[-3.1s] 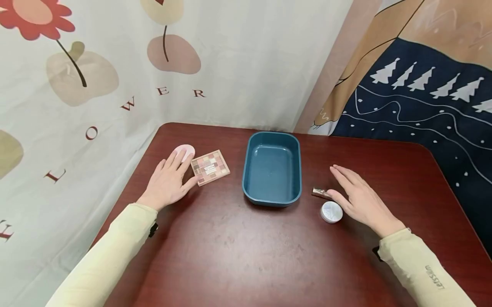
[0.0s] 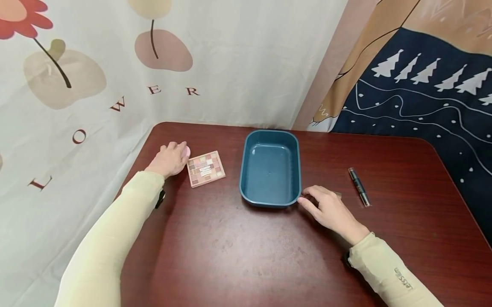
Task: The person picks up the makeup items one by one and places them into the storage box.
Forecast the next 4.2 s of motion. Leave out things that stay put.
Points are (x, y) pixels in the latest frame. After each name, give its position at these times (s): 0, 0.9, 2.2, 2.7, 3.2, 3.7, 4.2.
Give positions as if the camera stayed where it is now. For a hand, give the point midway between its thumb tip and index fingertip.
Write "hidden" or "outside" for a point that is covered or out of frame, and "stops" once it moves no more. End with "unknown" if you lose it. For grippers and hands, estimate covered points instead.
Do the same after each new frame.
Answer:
round pink powder puff: (184, 153) (183, 151) (204, 151) (216, 154) (229, 156) (238, 160) (249, 167)
left hand: (178, 149) (175, 146) (199, 146) (212, 148) (224, 151) (234, 157) (247, 165)

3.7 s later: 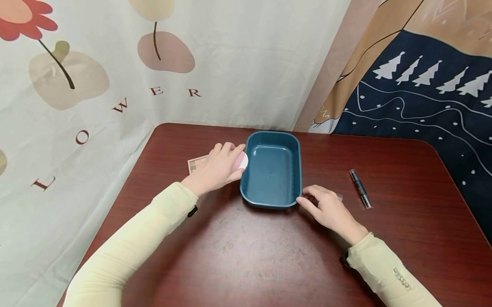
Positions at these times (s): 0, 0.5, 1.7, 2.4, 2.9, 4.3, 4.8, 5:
round pink powder puff: (239, 161) (250, 168) (267, 185) (265, 188) (264, 189) (259, 188) stops
left hand: (236, 158) (248, 166) (263, 185) (262, 189) (262, 190) (249, 179) (225, 176) (220, 175)

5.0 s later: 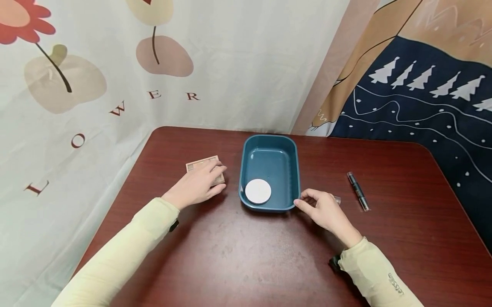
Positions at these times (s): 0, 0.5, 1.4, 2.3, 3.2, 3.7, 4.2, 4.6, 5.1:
eyeshadow palette: (204, 172) (204, 172) (205, 173) (205, 173) (212, 172) (218, 172) (219, 168) stops
left hand: (218, 178) (207, 173) (203, 174) (203, 172) (209, 172) (215, 172) (217, 169) stops

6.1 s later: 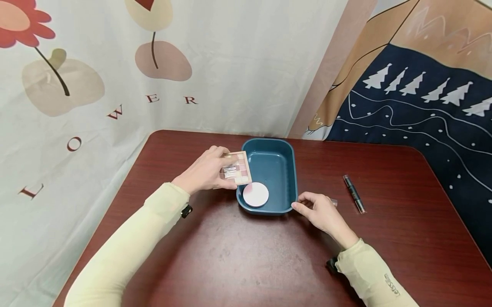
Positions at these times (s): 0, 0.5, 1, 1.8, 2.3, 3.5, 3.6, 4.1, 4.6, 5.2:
eyeshadow palette: (232, 170) (238, 169) (244, 170) (252, 173) (256, 174) (262, 171) stops
left hand: (231, 174) (236, 173) (242, 175) (250, 177) (255, 175) (260, 173) stops

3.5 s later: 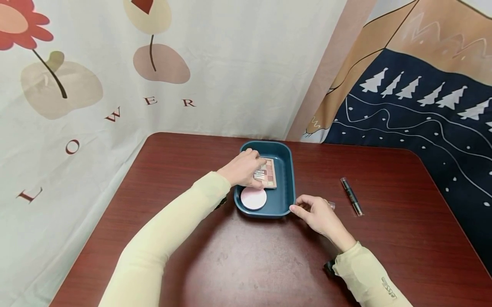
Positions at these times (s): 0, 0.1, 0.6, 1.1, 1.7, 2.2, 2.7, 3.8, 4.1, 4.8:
left hand: (258, 175) (258, 176) (258, 174) (258, 174) (258, 175) (257, 174) (250, 177) (235, 185) (232, 185) (228, 199)

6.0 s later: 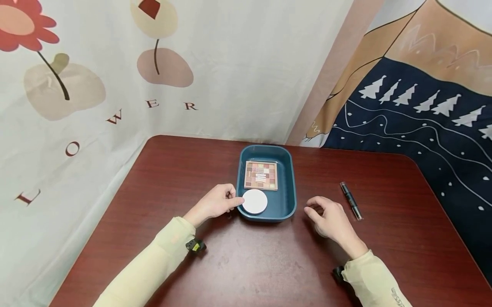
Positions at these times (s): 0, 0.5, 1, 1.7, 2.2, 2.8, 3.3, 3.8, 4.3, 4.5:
gold lipstick tube: (326, 208) (326, 208) (317, 206) (317, 203) (317, 198) (310, 190) (301, 187) (292, 187) (284, 186) (281, 186)
right hand: (300, 208) (314, 204) (314, 205) (312, 205) (312, 200) (306, 194) (298, 191) (288, 190) (278, 189) (275, 187)

